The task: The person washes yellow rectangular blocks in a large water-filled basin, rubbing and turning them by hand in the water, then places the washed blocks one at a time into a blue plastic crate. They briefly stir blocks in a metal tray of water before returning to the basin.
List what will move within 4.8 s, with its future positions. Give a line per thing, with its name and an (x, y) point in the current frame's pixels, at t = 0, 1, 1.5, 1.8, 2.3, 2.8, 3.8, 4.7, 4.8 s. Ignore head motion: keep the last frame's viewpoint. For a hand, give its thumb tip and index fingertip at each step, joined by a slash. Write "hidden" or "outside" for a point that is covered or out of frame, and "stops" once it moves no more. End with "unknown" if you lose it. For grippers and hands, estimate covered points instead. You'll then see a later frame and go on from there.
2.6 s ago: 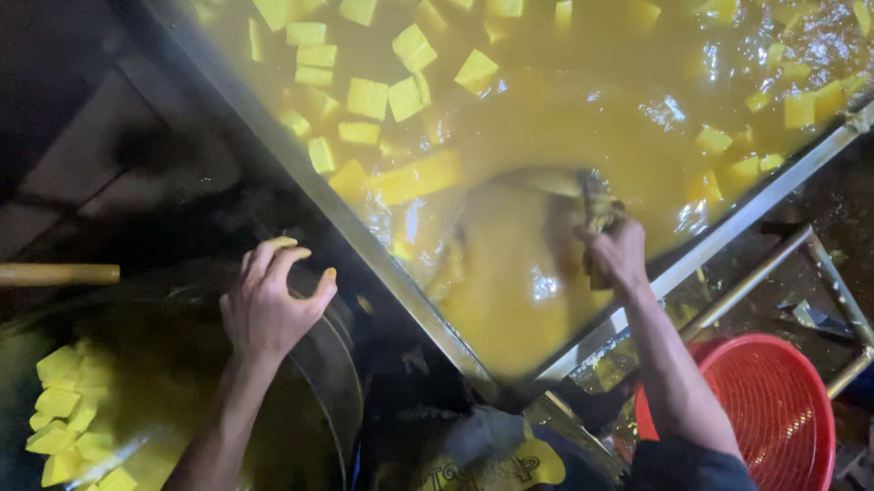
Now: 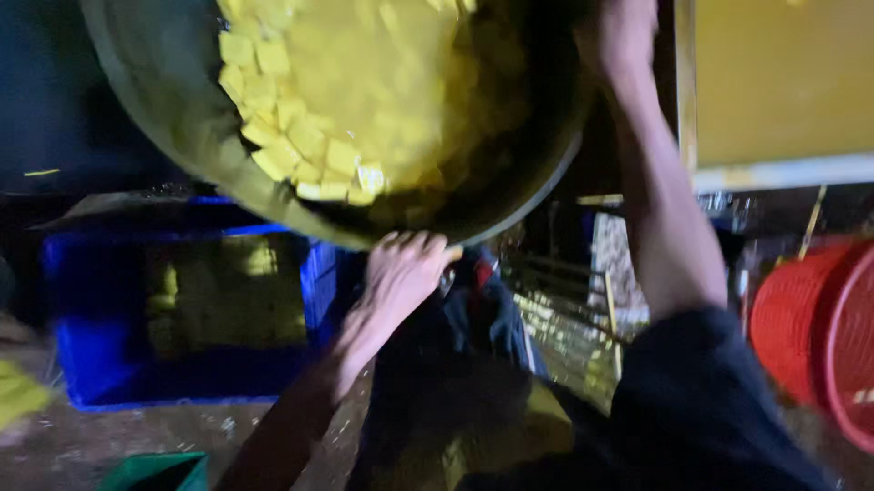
stack of yellow tofu blocks: hidden hidden hidden hidden hidden (408, 28) outside (256, 254) (268, 258)
left hand: (458, 245)/(438, 251) (411, 150)/(409, 128) (394, 118)/(395, 112) (395, 118)/(400, 114) (404, 82)/(400, 81) (403, 46)/(390, 40) outside (247, 249)/(243, 226) (264, 252)/(259, 228)
right hand: (585, 37)/outside outside (427, 119)/(428, 99) (438, 85)/(438, 90) (381, 3)/outside (400, 4)/outside (334, 50)/(320, 37) (225, 276)/(199, 250) (258, 278)/(193, 244)

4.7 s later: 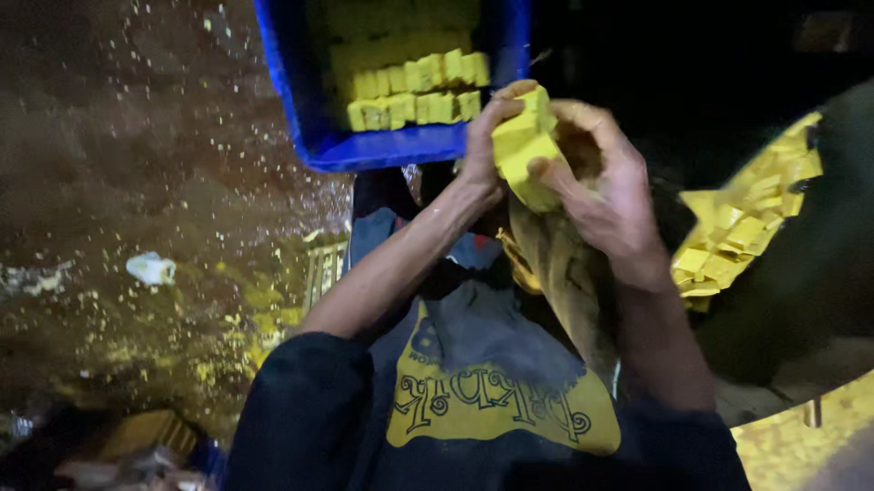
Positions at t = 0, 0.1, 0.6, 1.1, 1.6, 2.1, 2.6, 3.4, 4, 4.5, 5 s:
stack of yellow tofu blocks: (527, 147) (511, 144) (370, 54) (439, 109) hidden hidden hidden hidden hidden hidden hidden
stack of yellow tofu blocks: hidden hidden hidden hidden hidden hidden (683, 232) (642, 197) (668, 170) (721, 116) (573, 146)
left hand: (515, 103)/(535, 84) (503, 113)/(526, 98) (319, 54)/(359, 47) (393, 55)/(396, 49) (603, 231)/(621, 220) (574, 213)/(584, 197) (608, 191)/(616, 171) (634, 214)/(649, 197) unknown
right hand: (539, 166)/(560, 114) (508, 163)/(560, 90) (362, 55)/(371, 51) (436, 112)/(444, 76) (609, 242)/(623, 230) (635, 211)/(636, 205) (684, 242)/(693, 226) (661, 217)/(644, 230) (593, 198)/(620, 189) (675, 245)/(688, 223) (585, 186)/(636, 121)

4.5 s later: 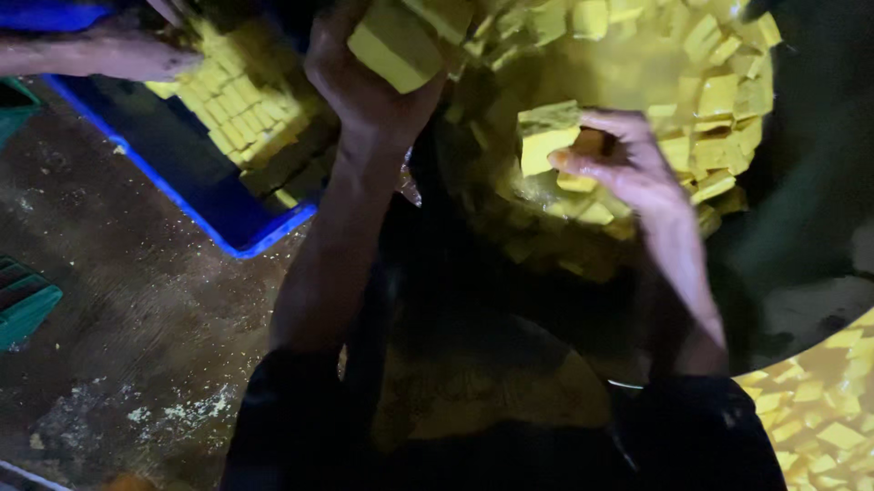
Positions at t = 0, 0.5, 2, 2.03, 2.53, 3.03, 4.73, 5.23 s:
stack of yellow tofu blocks: (407, 34) (363, 134) hidden hidden hidden hidden hidden hidden
left hand: (371, 33)/outside (347, 111)/(384, 92) (598, 120)/(603, 102) (615, 144)/(623, 129) (517, 193)/(521, 184) (540, 54)/(537, 42) unknown
right hand: (560, 161)/(564, 131) (347, 171)/(341, 90) (609, 196)/(627, 170) (604, 207)/(620, 184) (536, 209)/(539, 200) (561, 103)/(573, 101) (536, 91)/(539, 87) (571, 135)/(568, 105)

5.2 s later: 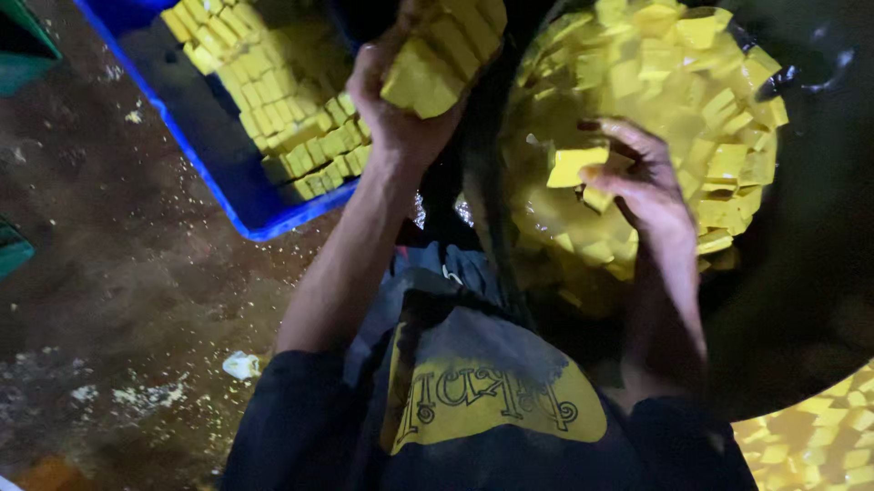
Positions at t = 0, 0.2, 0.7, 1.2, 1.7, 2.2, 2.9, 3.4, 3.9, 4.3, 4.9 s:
stack of yellow tofu blocks: (440, 57) (448, 105) (364, 164) hidden hidden hidden hidden hidden hidden hidden hidden
stack of yellow tofu blocks: hidden hidden hidden hidden hidden hidden hidden (629, 186) (610, 160) (671, 97) (425, 59)
left hand: (384, 51)/(428, 16) (407, 79)/(440, 49) (330, 127)/(368, 107) (296, 197)/(318, 189) (438, 142)/(441, 99) (542, 188)/(543, 175) (563, 161)/(557, 139) (617, 152)/(604, 125) (634, 154)/(620, 129) (660, 37)/(685, 58) (385, 43)/(422, 16)
right hand: (586, 172)/(587, 145) (495, 173)/(499, 135) (351, 172)/(349, 119) (325, 135)/(333, 105) (509, 254)/(530, 214) (545, 239)/(560, 223) (579, 145)/(592, 148) (633, 195)/(644, 180) (646, 164)/(668, 145) (674, 117)/(687, 110) (557, 166)/(572, 101)

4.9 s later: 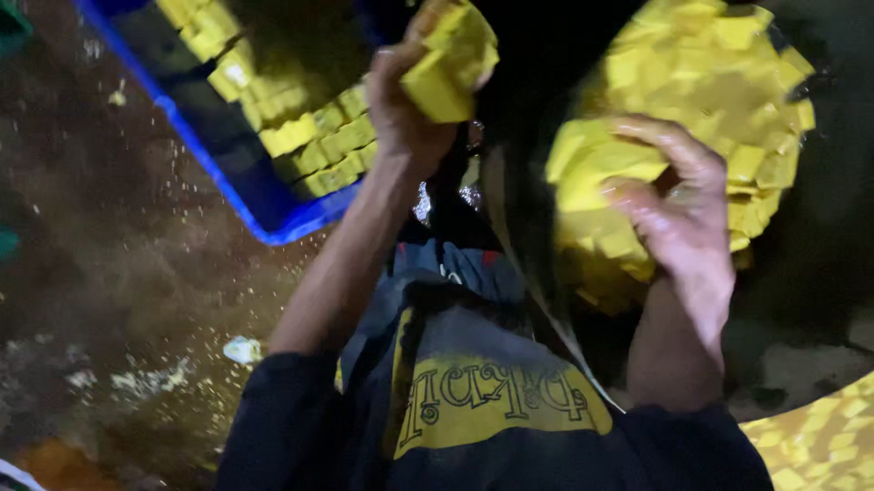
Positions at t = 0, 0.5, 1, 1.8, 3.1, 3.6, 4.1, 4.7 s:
stack of yellow tofu blocks: (451, 61) (407, 150) (378, 106) hidden hidden hidden hidden hidden
stack of yellow tofu blocks: hidden hidden hidden hidden (627, 183) (637, 107) (595, 101) (506, 87)
left hand: (409, 44)/(448, 12) (363, 103)/(417, 98) (301, 143)/(324, 140) (652, 225)/(664, 215) (606, 154)/(612, 135) (662, 93)/(657, 83) unknown
right hand: (597, 187)/(614, 117) (383, 164)/(376, 113) (352, 94)/(379, 62) (617, 236)/(610, 227) (659, 180)/(646, 170) (664, 119)/(658, 112) (567, 119)/(580, 119) (617, 202)/(640, 164)

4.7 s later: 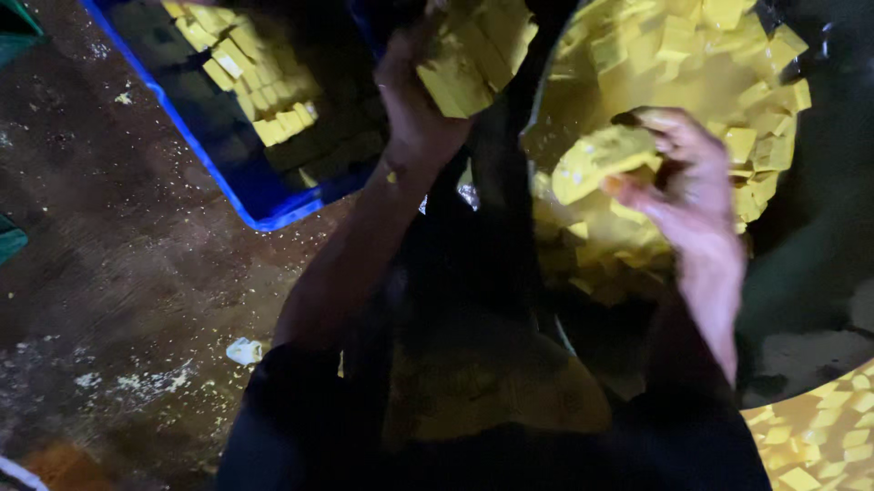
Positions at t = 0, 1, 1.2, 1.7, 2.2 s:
stack of yellow tofu blocks: (475, 55) (377, 95) (347, 81) hidden hidden
left hand: (457, 56)/(463, 25) (328, 96)/(337, 78) (321, 97)/(322, 86) (350, 128)/(338, 117) (474, 126)/(459, 89)
right hand: (593, 172)/(613, 131) (379, 114)/(378, 96) (348, 76)/(351, 68) (363, 87)/(365, 64) (546, 239)/(555, 205)

